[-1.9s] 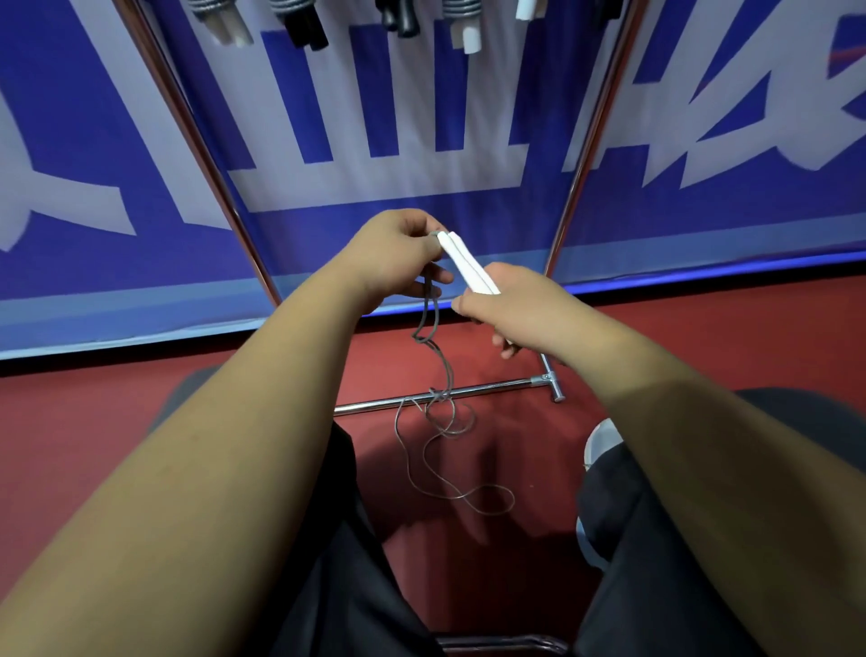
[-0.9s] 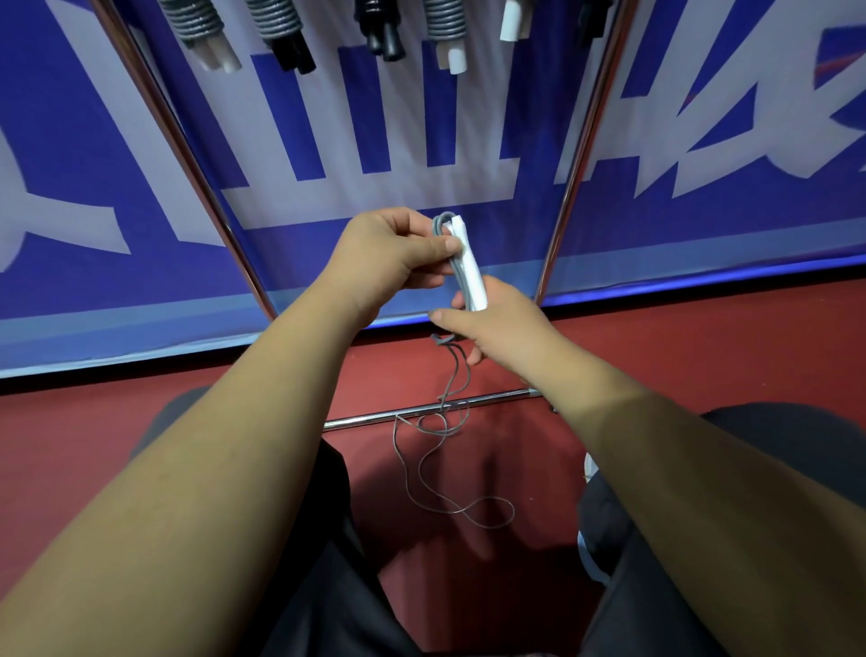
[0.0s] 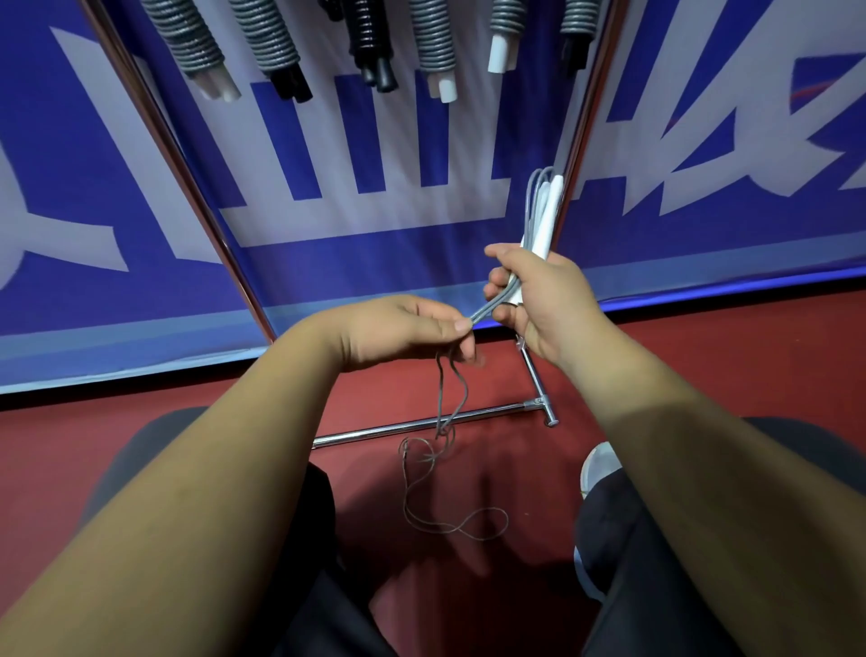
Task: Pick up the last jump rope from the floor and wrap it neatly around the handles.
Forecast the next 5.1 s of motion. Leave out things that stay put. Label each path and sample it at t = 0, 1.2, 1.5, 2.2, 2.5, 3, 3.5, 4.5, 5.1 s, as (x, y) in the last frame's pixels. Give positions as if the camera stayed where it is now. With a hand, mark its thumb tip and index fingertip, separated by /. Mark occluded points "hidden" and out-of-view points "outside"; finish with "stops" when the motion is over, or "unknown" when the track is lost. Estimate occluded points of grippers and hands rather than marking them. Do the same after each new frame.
gray jump rope with white handles: (537, 240) (445, 349) (472, 306) (460, 299) (458, 298) (482, 281) (497, 276) (454, 356) (461, 355)
left hand: (464, 325)/(469, 353) (421, 307)/(435, 298) (425, 320)/(435, 308) (467, 256)/(460, 294) (463, 263)/(446, 283) (455, 242)/(445, 301) (457, 299)/(446, 334) (443, 334)/(464, 329) (447, 336)/(450, 322)
right hand: (495, 255)/(488, 256) (432, 403)/(432, 377) (458, 353)/(465, 333) (441, 333)/(445, 323) (431, 327)/(443, 323) (474, 313)/(478, 303) (484, 261)/(487, 286) (464, 395)/(439, 394) (458, 380)/(459, 370)

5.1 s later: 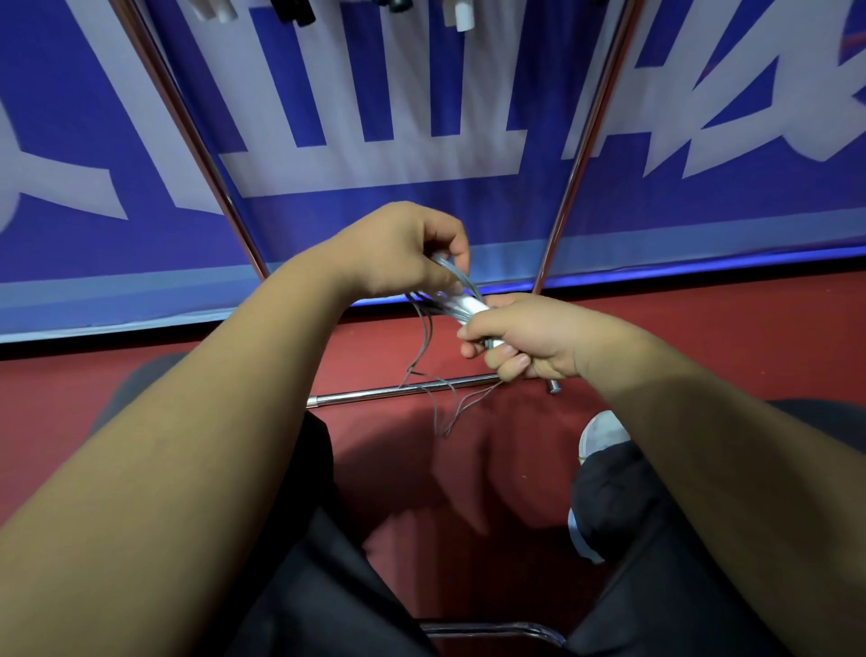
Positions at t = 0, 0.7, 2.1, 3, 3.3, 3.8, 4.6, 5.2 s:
gray jump rope with white handles: (468, 310) (487, 255) (448, 333) (485, 264) (502, 252) (476, 267) (464, 307) (485, 272)
left hand: (455, 289)/(458, 275) (453, 275)/(442, 287) (446, 279)/(455, 270) (439, 310)/(440, 321) (444, 293)/(450, 297) (435, 306)/(424, 306) (425, 262)/(439, 254) (440, 298)/(425, 284)
right hand: (463, 337)/(465, 327) (484, 243)/(472, 272) (456, 347)/(454, 352) (483, 245)/(471, 281) (499, 241)/(487, 267) (475, 264)/(468, 289) (457, 291)/(451, 325) (480, 244)/(477, 280)

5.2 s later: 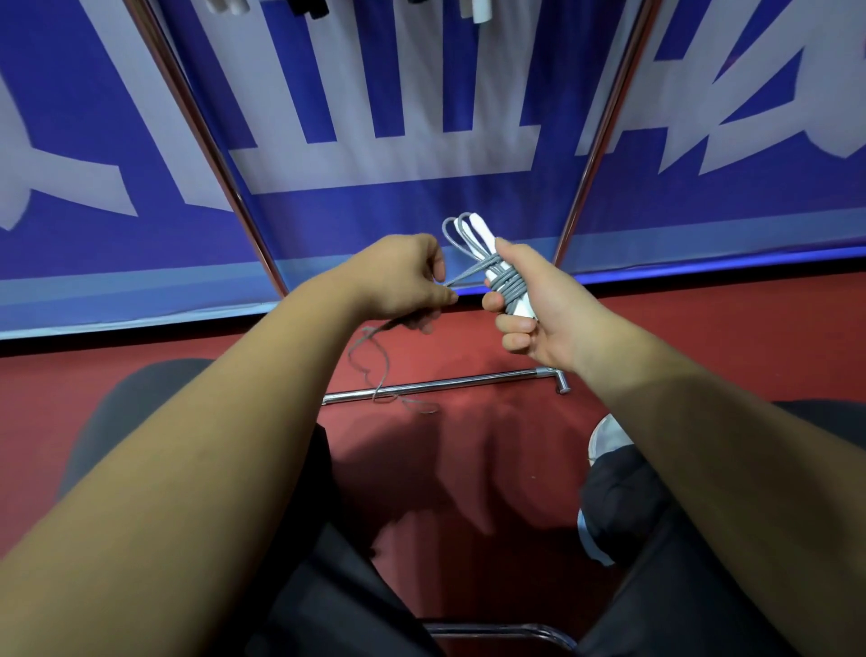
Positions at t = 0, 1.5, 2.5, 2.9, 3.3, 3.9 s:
gray jump rope with white handles: (499, 271) (500, 253) (451, 352) (466, 331) (504, 274) (513, 250)
left hand: (453, 297)/(437, 283) (440, 316)/(442, 316) (465, 286)/(464, 272) (446, 288)/(446, 274) (461, 297)/(440, 311) (459, 270)/(463, 285)
right hand: (495, 242)/(491, 279) (489, 250)/(492, 261) (443, 357)/(439, 367) (456, 326)/(459, 339) (488, 245)/(490, 275) (506, 225)/(503, 254)

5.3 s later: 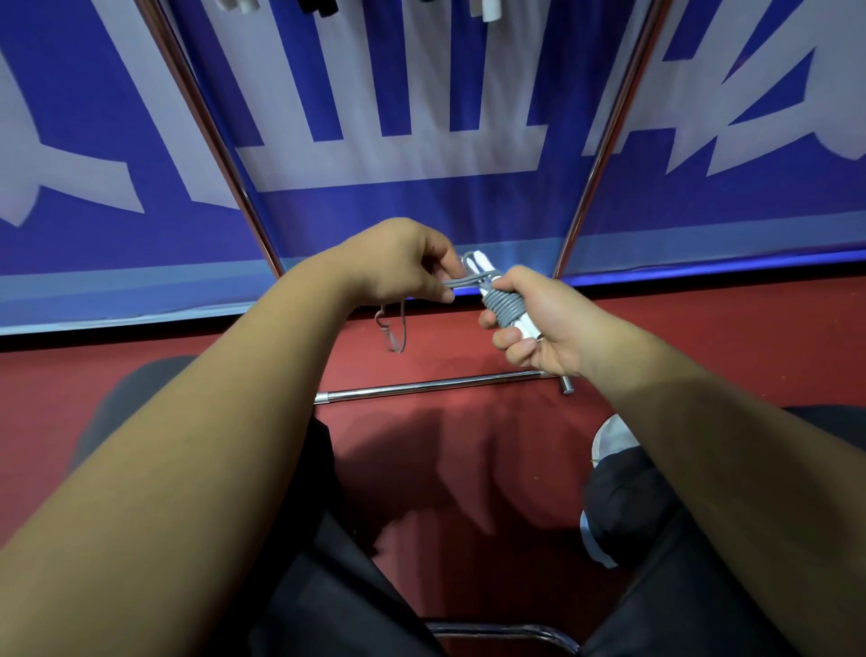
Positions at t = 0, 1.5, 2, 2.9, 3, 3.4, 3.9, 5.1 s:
gray jump rope with white handles: (502, 299) (484, 360) (496, 310) (514, 283) (503, 295) (475, 358) (504, 298) (490, 339)
left hand: (448, 296)/(455, 279) (454, 309)/(463, 299) (459, 290)/(464, 278) (448, 296)/(446, 307) (452, 296)/(443, 307) (451, 292)/(456, 285) (449, 303)/(455, 293) (446, 307)/(464, 304)
right hand: (492, 287)/(489, 300) (462, 343)/(456, 370) (489, 271)/(472, 309) (500, 249)/(481, 295) (486, 262)/(468, 313) (449, 323)/(435, 354) (498, 261)/(482, 291) (460, 313)/(430, 350)

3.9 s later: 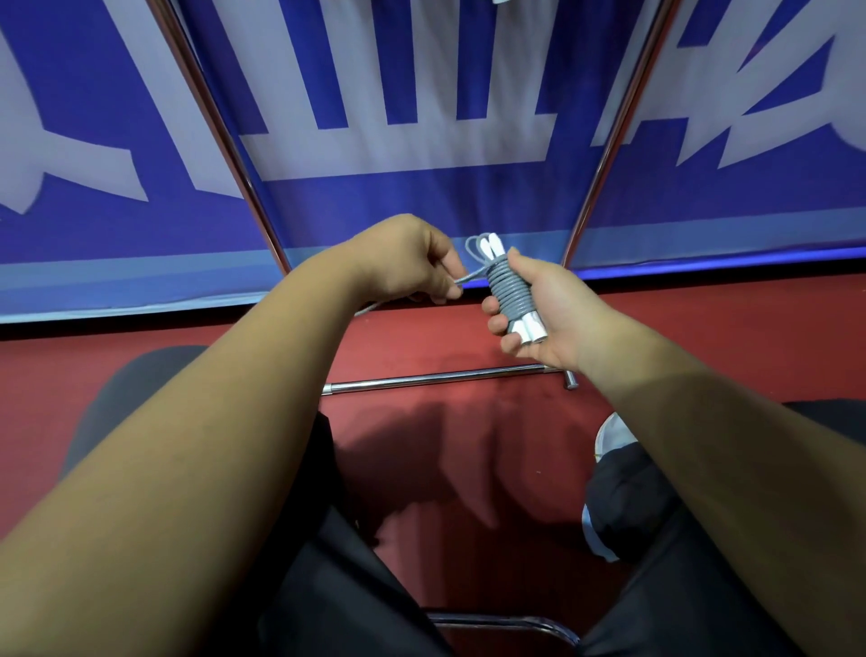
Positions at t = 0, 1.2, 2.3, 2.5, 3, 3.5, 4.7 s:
gray jump rope with white handles: (510, 290) (495, 330) (516, 292) (526, 289) (527, 277) (521, 283) (508, 305)
left hand: (453, 294)/(460, 283) (450, 299)/(468, 295) (449, 285)/(445, 302) (456, 262)/(460, 280) (469, 259)/(457, 292) (462, 265)/(457, 292) (453, 312)/(443, 292)
right hand: (504, 251)/(487, 283) (465, 304)/(434, 341) (503, 253)/(483, 288) (514, 249)/(494, 286) (516, 240)/(496, 265) (502, 233)/(483, 278) (494, 248)/(480, 289)

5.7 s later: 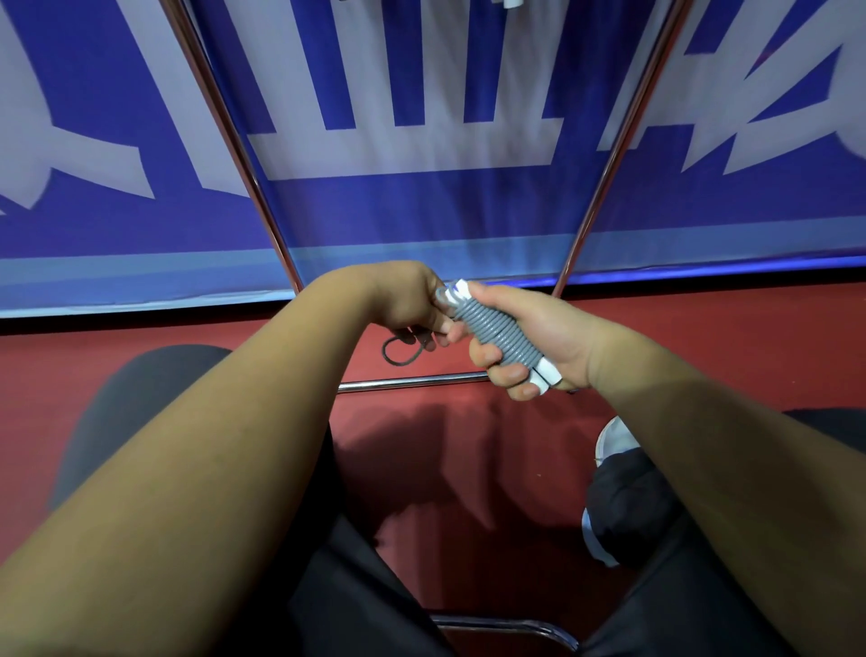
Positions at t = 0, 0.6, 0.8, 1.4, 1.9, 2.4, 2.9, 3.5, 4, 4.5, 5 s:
gray jump rope with white handles: (499, 333) (498, 353) (510, 328) (510, 311) (505, 314) (500, 320) (507, 315) (510, 324) (508, 329) (509, 334) (502, 325)
left hand: (444, 327)/(447, 334) (466, 296)/(488, 283) (467, 296)/(464, 275) (467, 281)/(456, 274) (461, 261)/(456, 257) (443, 269)/(451, 265) (453, 283)/(479, 266) (463, 285)/(462, 276) (473, 289)/(475, 275) (483, 286)/(483, 282) (464, 252)/(467, 261)
right hand: (468, 287)/(453, 343) (454, 316)/(456, 339) (485, 308)/(479, 314) (500, 255)/(478, 302) (491, 256)/(474, 302) (485, 266)/(470, 311) (492, 262)/(476, 306) (482, 264)/(470, 299) (490, 274)/(477, 316) (496, 277)/(475, 329) (481, 270)/(468, 321)

